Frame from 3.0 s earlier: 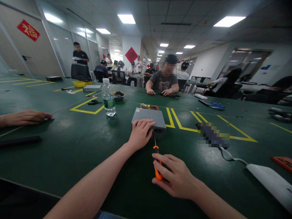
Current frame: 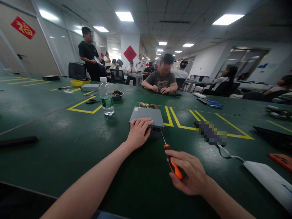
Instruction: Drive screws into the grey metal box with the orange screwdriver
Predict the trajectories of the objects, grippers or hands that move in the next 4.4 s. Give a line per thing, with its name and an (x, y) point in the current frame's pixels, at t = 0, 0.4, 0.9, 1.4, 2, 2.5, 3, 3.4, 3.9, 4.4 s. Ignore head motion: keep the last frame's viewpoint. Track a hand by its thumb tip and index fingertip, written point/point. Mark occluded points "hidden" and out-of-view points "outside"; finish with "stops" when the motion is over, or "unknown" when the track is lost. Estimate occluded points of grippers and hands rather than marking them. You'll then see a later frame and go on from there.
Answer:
orange screwdriver: (170, 155) (170, 154) (165, 155) (164, 155) (163, 156) (162, 156) (161, 156) (163, 156) (165, 156) (170, 152)
right hand: (173, 173)/(170, 163) (173, 172)/(171, 162) (166, 181)/(160, 164) (165, 182)/(160, 165) (160, 183)/(156, 166) (161, 183)/(157, 165) (159, 183)/(155, 167) (158, 184)/(159, 169) (164, 180)/(162, 167) (172, 174)/(168, 158)

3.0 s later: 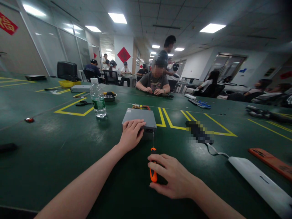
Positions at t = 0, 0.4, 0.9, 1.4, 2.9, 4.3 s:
orange screwdriver: (153, 157) (155, 157) (157, 157) (162, 152) (167, 152) (162, 152)
right hand: (151, 184)/(148, 168) (150, 186)/(151, 170) (156, 181)/(154, 168) (163, 175)/(159, 158) (164, 167)/(163, 160) (164, 165)/(160, 161)

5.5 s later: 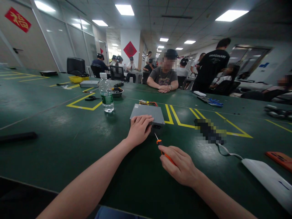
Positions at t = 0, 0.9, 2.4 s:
orange screwdriver: (162, 148) (158, 150) (155, 151)
right hand: (164, 159)/(161, 159) (159, 170)/(154, 162) (154, 173)/(151, 163)

